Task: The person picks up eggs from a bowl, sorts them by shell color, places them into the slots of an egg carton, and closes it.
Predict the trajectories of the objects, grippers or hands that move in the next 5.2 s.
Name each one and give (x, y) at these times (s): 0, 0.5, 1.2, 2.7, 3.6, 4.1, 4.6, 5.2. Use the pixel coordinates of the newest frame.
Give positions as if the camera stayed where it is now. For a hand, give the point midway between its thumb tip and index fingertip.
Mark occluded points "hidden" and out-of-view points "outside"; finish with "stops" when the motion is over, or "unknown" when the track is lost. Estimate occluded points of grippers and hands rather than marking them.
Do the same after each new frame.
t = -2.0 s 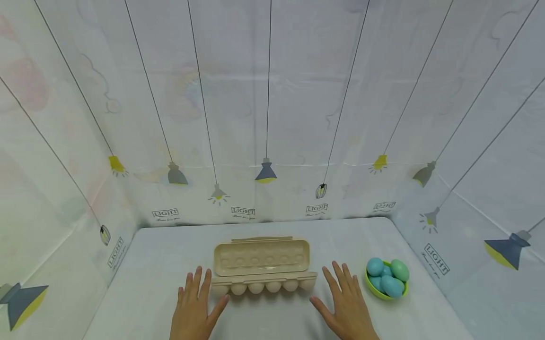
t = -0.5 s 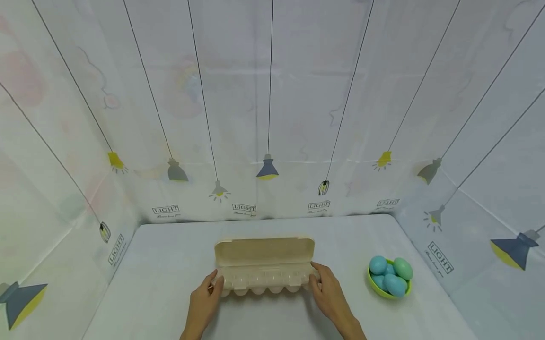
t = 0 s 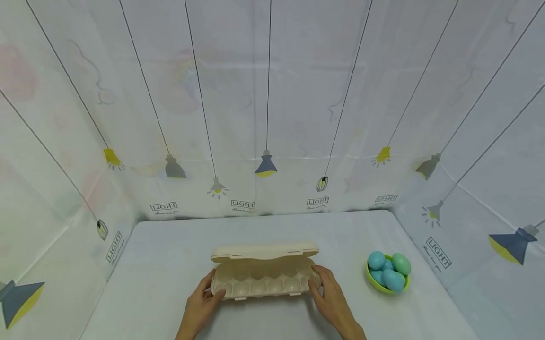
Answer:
blue egg: (393, 280) (393, 280) (393, 280) (393, 280) (393, 280) (393, 280) (390, 277) (386, 266)
left hand: (229, 276) (227, 284) stops
right hand: (317, 270) (322, 264) (320, 235) (316, 224) (373, 238) (388, 271) (391, 275) (388, 259)

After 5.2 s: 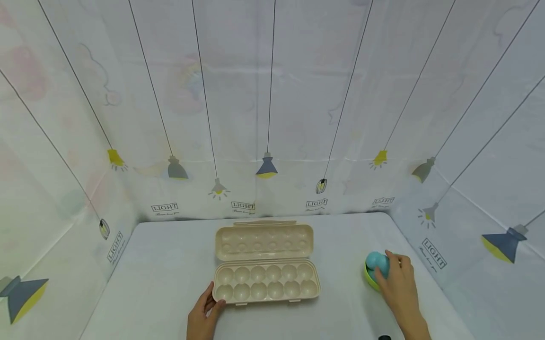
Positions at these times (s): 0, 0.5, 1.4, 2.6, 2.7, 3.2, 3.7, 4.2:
blue egg: (383, 264) (324, 243) (236, 267) (225, 275) stops
right hand: (385, 258) (326, 240) (241, 263) (232, 271) (233, 270) (261, 262) (302, 253) (351, 239)

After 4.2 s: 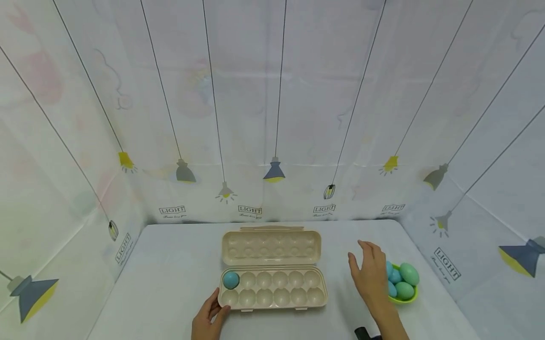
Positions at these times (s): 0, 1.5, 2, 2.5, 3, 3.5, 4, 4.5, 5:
blue egg: (387, 269) (383, 267) (383, 268) (383, 265) (383, 257) (368, 253) (337, 250) (306, 255) (272, 264)
right hand: (360, 247) (386, 262) (386, 262) (387, 258) (387, 251) (372, 247) (342, 246) (311, 251) (276, 262)

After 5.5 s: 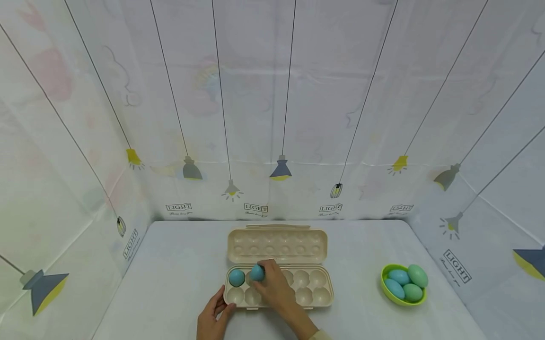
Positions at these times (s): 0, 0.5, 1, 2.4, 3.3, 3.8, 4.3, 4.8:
right hand: (264, 270) (258, 274) (260, 275) (283, 261) (341, 261) (379, 264) (410, 264) (418, 268)

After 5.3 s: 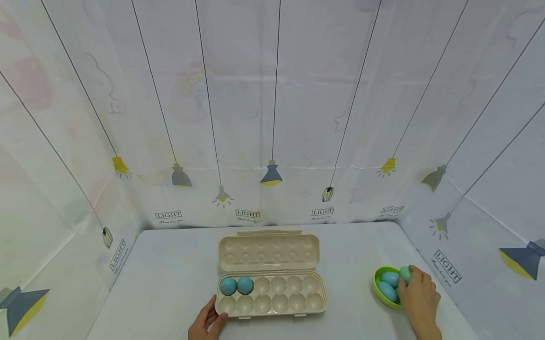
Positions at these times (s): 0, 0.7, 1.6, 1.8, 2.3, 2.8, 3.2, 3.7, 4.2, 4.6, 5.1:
green egg: (407, 276) (407, 271) (333, 254) (307, 260) (251, 286) (230, 301) (227, 303) stops
right hand: (411, 271) (412, 266) (334, 248) (310, 256) (257, 283) (236, 297) (235, 298) (233, 299) (238, 297) (261, 281) (302, 265)

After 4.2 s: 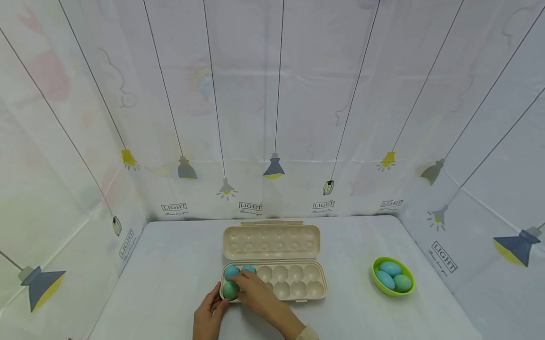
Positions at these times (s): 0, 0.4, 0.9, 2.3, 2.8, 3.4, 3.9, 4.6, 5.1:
green egg: (403, 282) (403, 282) (403, 282) (403, 282) (403, 282) (403, 282) (403, 282) (395, 268) (354, 260)
right hand: (242, 283) (264, 268) (303, 254) (403, 269) (410, 280) (409, 278) (408, 276) (402, 263) (359, 255)

